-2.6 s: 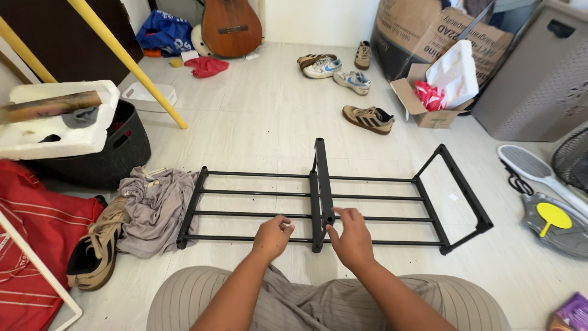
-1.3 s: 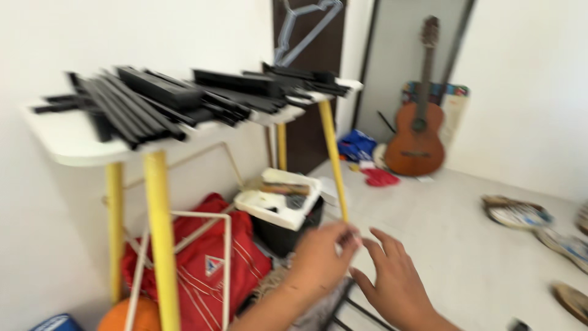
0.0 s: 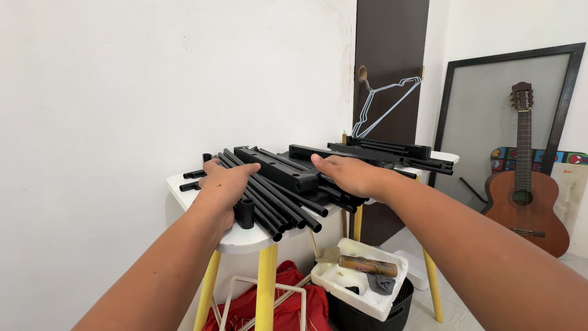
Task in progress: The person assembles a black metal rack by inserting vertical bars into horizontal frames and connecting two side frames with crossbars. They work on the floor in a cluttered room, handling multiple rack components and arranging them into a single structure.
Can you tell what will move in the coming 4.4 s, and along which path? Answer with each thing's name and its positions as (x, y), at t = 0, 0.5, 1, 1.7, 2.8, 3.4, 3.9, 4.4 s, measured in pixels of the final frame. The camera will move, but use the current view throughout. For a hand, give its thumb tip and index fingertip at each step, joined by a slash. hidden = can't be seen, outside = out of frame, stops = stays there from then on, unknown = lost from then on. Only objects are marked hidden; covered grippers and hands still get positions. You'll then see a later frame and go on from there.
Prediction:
left hand: (256, 165)/(213, 164) (255, 165)/(214, 160) (249, 158)/(213, 158) (244, 169)/(211, 162) (234, 190)/(206, 166) (245, 187)/(208, 167) (250, 185)/(213, 170) (253, 181)/(229, 174)
right hand: (313, 159)/(322, 166) (303, 165)/(316, 173) (317, 163)/(328, 171) (316, 175)/(325, 179) (280, 198)/(289, 180) (273, 200)/(286, 174) (272, 198)/(282, 171) (263, 193)/(276, 170)

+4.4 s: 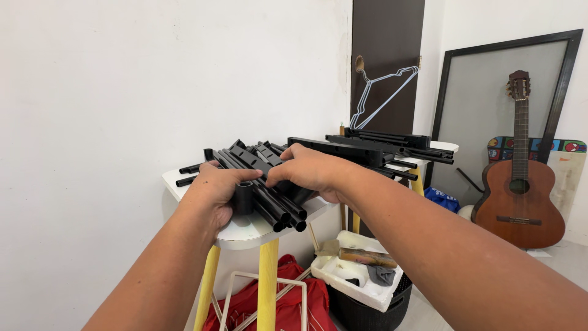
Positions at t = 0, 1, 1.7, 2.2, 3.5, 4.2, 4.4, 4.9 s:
bundle of black rods and brackets: (263, 182) (255, 186) (260, 183) (404, 287) outside outside outside outside
left hand: (258, 172)/(234, 165) (261, 158)/(253, 161) (278, 159)/(259, 155) (465, 328)/(355, 186) outside outside outside outside
right hand: (267, 184)/(280, 161) (260, 184)/(271, 162) (265, 198)/(276, 163) outside/(436, 277) outside outside outside outside

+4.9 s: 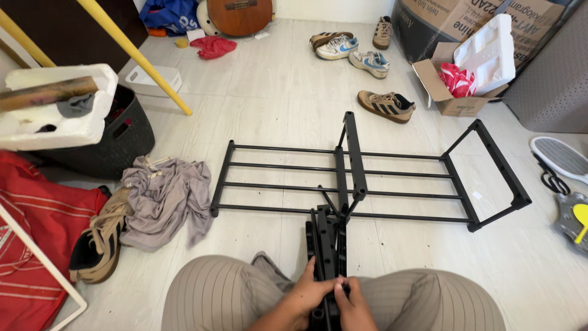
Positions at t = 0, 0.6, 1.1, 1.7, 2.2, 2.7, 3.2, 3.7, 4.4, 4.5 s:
bundle of black rods and brackets: (326, 271) (300, 220) (292, 216) (286, 214) (270, 212) (265, 211) (263, 213) (262, 209) (252, 207) (251, 207)
short black rod: (328, 200) (328, 200) (328, 200) (328, 200) (328, 200) (328, 200) (313, 156) (280, 204) (269, 196) (270, 196)
left hand: (340, 278)/(314, 257) (313, 226)/(290, 208) (298, 228)/(275, 207) (276, 224)/(259, 214) (285, 203)/(254, 196) (289, 215)/(256, 193) (288, 214)/(252, 195) (283, 218)/(251, 192) (264, 207)/(236, 184) (265, 205)/(237, 186)
right hand: (339, 284)/(339, 282) (309, 232)/(310, 233) (316, 256)/(309, 247) (299, 231)/(309, 218) (283, 220)/(282, 214) (312, 182)/(319, 172) (313, 191)/(323, 182) (277, 243)/(285, 223) (257, 240)/(263, 209) (260, 238)/(264, 207)

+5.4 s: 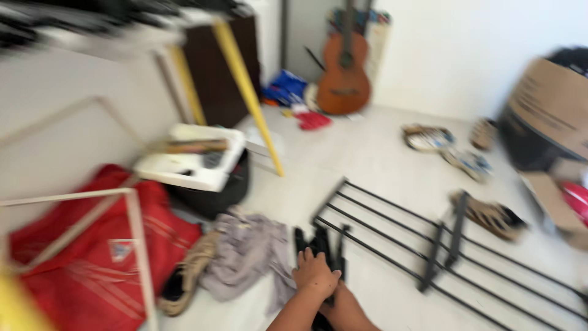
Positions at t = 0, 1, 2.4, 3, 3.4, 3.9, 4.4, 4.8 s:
bundle of black rods and brackets: (320, 267) hidden hidden hidden hidden (326, 278) stops
short black rod: hidden hidden outside hidden hidden hidden hidden (362, 256)
short black rod: hidden hidden outside outside outside (190, 177) (320, 247) (386, 283)
left hand: (339, 274)/(321, 256) outside outside outside outside outside unknown
right hand: (315, 305)/(324, 279) outside outside outside outside outside (411, 169)/(417, 175) (398, 309)/(406, 317)

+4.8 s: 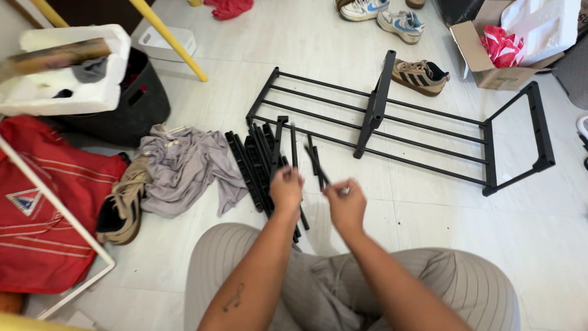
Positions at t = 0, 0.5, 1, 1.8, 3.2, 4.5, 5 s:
partly assembled black rack: (373, 121) (373, 121) (373, 121) (370, 119) (400, 128) (406, 123) (407, 122)
short black rod: (312, 154) (312, 154) (312, 154) (312, 154) (287, 159) (293, 154) (294, 160)
short black rod: (294, 149) (295, 189) (302, 181) (298, 177) hidden hidden hidden
short black rod: (318, 166) (305, 197) (311, 190) hidden hidden hidden hidden
left hand: (295, 170)/(294, 167) (296, 206)/(291, 207) (319, 209)/(313, 199) (324, 200)/(317, 181) (310, 194)/(288, 184) (303, 203)/(304, 187) (296, 205)/(293, 191)
right hand: (328, 186)/(335, 190) (314, 212)/(318, 213) (329, 186)/(334, 181) (364, 129)/(367, 117) (411, 141)/(430, 123) (423, 134)/(442, 116) (418, 133)/(439, 111)

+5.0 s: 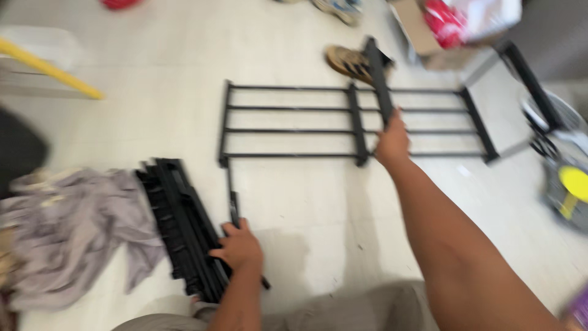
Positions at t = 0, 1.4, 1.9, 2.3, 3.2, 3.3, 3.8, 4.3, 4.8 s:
partly assembled black rack: (366, 120) (375, 164) (385, 189) (384, 187) (375, 185) stops
bundle of black rods and brackets: (182, 225) (182, 225) (165, 222) (170, 211) (185, 197) (184, 198) (178, 214) (178, 213) (165, 217)
short black rod: (231, 188) (199, 190) (285, 187) (285, 187) (285, 187) (285, 187) (285, 187) (260, 237) (248, 278)
left hand: (243, 239)/(238, 220) (227, 238)/(218, 205) (215, 218)/(159, 235) (241, 238)/(179, 225) (228, 215)/(184, 196) (232, 210)/(194, 193) (202, 252)/(178, 233) (184, 231)/(163, 225) (214, 274)/(197, 268)
right hand: (379, 133)/(400, 106) (418, 202)/(431, 172) (417, 234)/(440, 206) (415, 234)/(439, 206) (396, 235)/(423, 207) (391, 235)/(419, 206) (293, 225)/(292, 198) (272, 264)/(273, 238) (281, 311)/(276, 289)

